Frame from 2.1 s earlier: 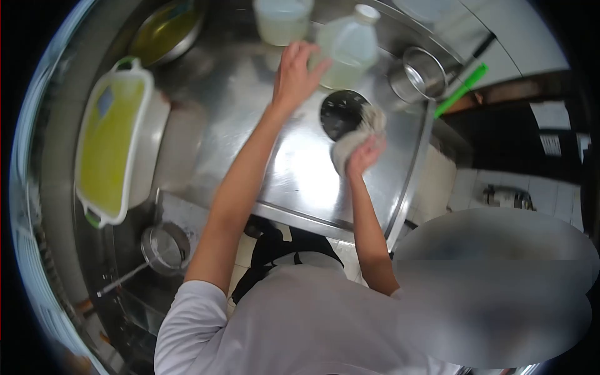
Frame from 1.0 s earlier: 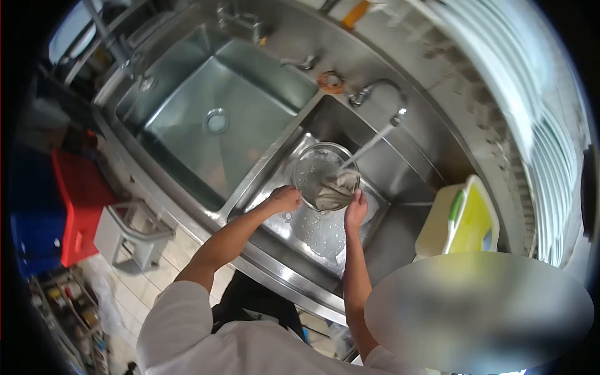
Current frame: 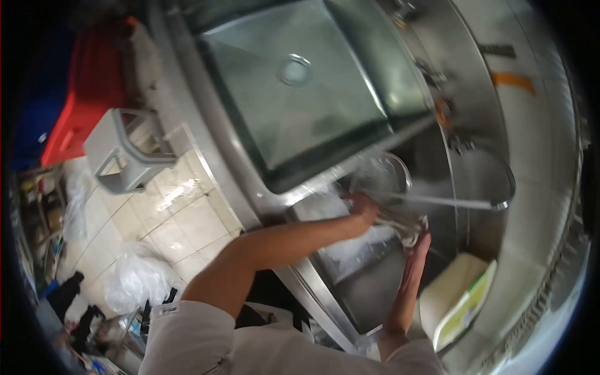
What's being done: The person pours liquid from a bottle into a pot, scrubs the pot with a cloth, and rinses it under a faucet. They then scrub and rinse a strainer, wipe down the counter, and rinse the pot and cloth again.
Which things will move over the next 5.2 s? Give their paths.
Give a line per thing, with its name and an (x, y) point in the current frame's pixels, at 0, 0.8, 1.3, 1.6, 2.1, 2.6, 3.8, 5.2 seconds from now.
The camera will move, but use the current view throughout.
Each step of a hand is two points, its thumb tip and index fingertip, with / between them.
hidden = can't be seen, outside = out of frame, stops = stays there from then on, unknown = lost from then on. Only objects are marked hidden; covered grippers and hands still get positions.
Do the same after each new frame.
beige cleaning cloth: (399, 223) (389, 200) (416, 257) (410, 278) (405, 278) (386, 284) (398, 259) (468, 206)
left hand: (363, 218)/(361, 209) (359, 221)/(361, 209) (394, 244)/(405, 229) (424, 290)/(434, 285) (428, 306)/(439, 294) (416, 285)/(413, 282) (420, 260)/(419, 258) (450, 237)/(431, 223)
right hand: (423, 222)/(417, 217) (371, 196)/(370, 192) (445, 289)/(448, 285) (415, 298)/(406, 286) (413, 288)/(419, 278) (409, 302)/(406, 287) (395, 288)/(399, 286) (432, 173)/(431, 169)

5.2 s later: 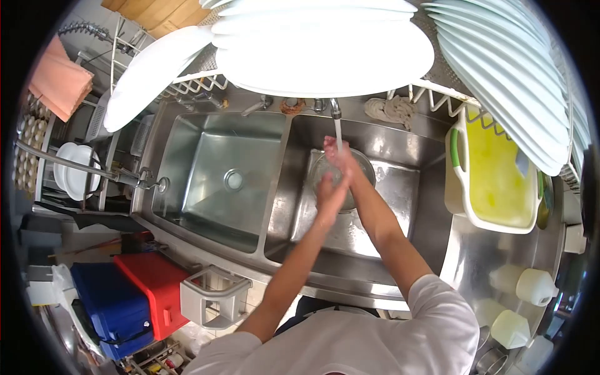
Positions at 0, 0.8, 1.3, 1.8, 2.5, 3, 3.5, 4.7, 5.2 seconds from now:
steel pot: (343, 180) (343, 180) (340, 180) (342, 182) (335, 205) (336, 216) (358, 226) (381, 217) (349, 204)
bleach jug with blue label: (511, 331) (511, 331) (511, 331) (511, 331) (511, 331) (511, 331) (511, 331) (491, 323) (487, 329)
left hand: (348, 169)/(340, 174) (334, 137)/(338, 135) (344, 204)/(343, 203) (348, 208)/(346, 206) (314, 212)/(307, 217) (341, 212)/(330, 211) (375, 213)/(348, 211) (386, 198)/(359, 200) (326, 211)/(326, 220)
right hand: (329, 140)/(325, 138) (397, 228)/(389, 225) (455, 351)/(452, 348) (536, 339)/(532, 347) (529, 335)/(527, 334) (503, 355)/(504, 354) (442, 350)/(448, 350) (506, 342)/(499, 342) (506, 338)/(502, 341)

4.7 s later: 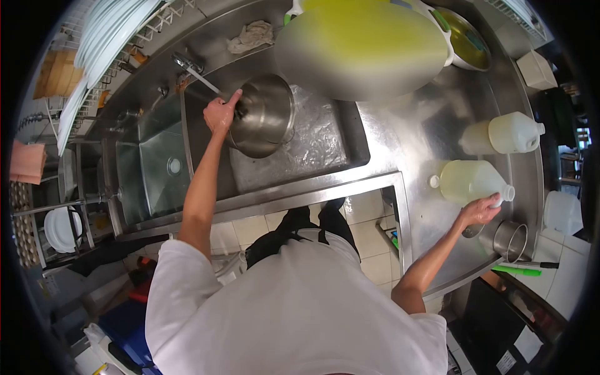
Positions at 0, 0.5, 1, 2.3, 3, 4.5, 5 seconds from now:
steel pot: (259, 115) (264, 131) stops
bleach jug with blue label: (473, 184) (469, 190) (383, 167) (324, 138) (434, 128) stops
small white jug cap: (434, 181) (434, 181) (434, 181) (434, 181) (434, 181) (486, 116) (467, 109)
left hand: (241, 95)/(227, 111) (245, 146)/(252, 154) (228, 96)/(232, 93) (234, 109)/(235, 105) (231, 85)/(232, 81) (227, 92)/(230, 91) (209, 77)/(213, 74)
right hand: (498, 192)/(490, 197) (491, 185)/(491, 193) (363, 139)/(382, 147) (272, 122)/(288, 116) (455, 133)/(453, 126) (481, 122)/(493, 122) (300, 125)/(299, 124)

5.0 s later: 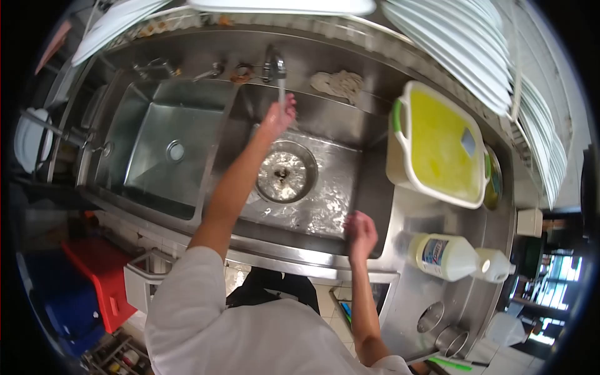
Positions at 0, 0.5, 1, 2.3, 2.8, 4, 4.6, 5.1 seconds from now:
left hand: (287, 99)/(292, 99) (291, 135)/(287, 138) (256, 186)/(255, 184) (247, 182)/(249, 184) (282, 159)/(283, 157) (286, 170)/(287, 168) (325, 212)/(324, 213) (278, 162)/(274, 161)
right hand: (362, 216)/(359, 213) (277, 95)/(272, 96) (284, 179)/(282, 182) (274, 168)/(270, 170) (260, 162)/(254, 160) (290, 173)/(291, 180) (301, 165)/(298, 164) (282, 173)/(283, 171)

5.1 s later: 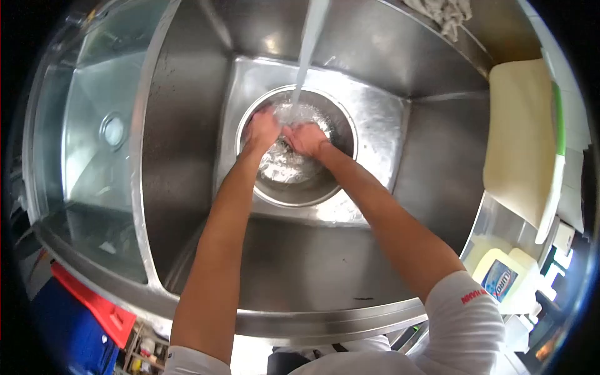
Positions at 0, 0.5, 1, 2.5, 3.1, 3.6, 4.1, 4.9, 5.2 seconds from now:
steel pot: (297, 146) (297, 146) (297, 146) (297, 146) (297, 146) (297, 146) (297, 146) (297, 146) (295, 160)
left hand: (282, 121)/(275, 118) (355, 176)/(358, 170) (294, 136)/(281, 119) (240, 210)/(244, 206) (302, 67)/(297, 63) (356, 76)/(351, 72) (353, 93)/(358, 90) (309, 33)/(323, 41) (263, 62)/(270, 52)
right hand: (288, 137)/(290, 133) (288, 135)/(288, 131) (310, 141)/(308, 147) (308, 34)/(296, 23) (300, 72)/(258, 113) (320, 48)/(310, 50) (268, 32)/(262, 31) (317, 51)/(310, 50) (318, 219)/(306, 200)

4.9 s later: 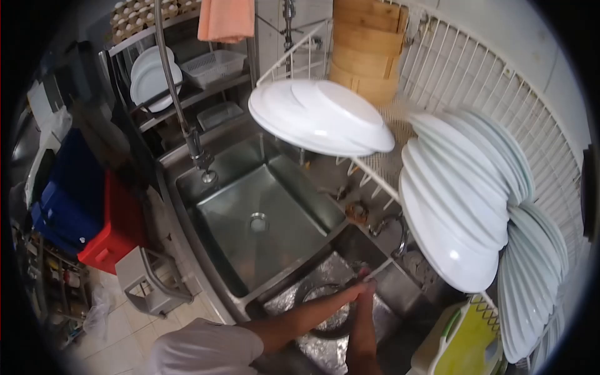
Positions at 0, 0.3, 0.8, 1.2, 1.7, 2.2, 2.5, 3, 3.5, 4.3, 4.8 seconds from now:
steel pot: (327, 309) (332, 313) (337, 305) (353, 312) (351, 303) (346, 305) (346, 305) (348, 308) (348, 323) (381, 328) (363, 315)
left hand: (370, 272)/(373, 277) (351, 274)/(355, 272) (297, 314)/(294, 323) (302, 311)/(300, 313) (300, 324)/(299, 323) (281, 325)/(282, 326) (287, 328)/(289, 331) (278, 327)/(283, 329) (300, 320)/(302, 316) (369, 271)/(365, 271) (355, 336)/(368, 332)
right hand: (369, 277)/(367, 274) (320, 342)/(323, 331) (338, 317)/(339, 317) (358, 340)/(361, 327) (362, 300)/(362, 297) (354, 265)/(352, 265) (364, 263)/(360, 264) (338, 328)/(335, 330) (357, 341)/(357, 342) (368, 363)/(375, 365) (365, 350)/(368, 351)

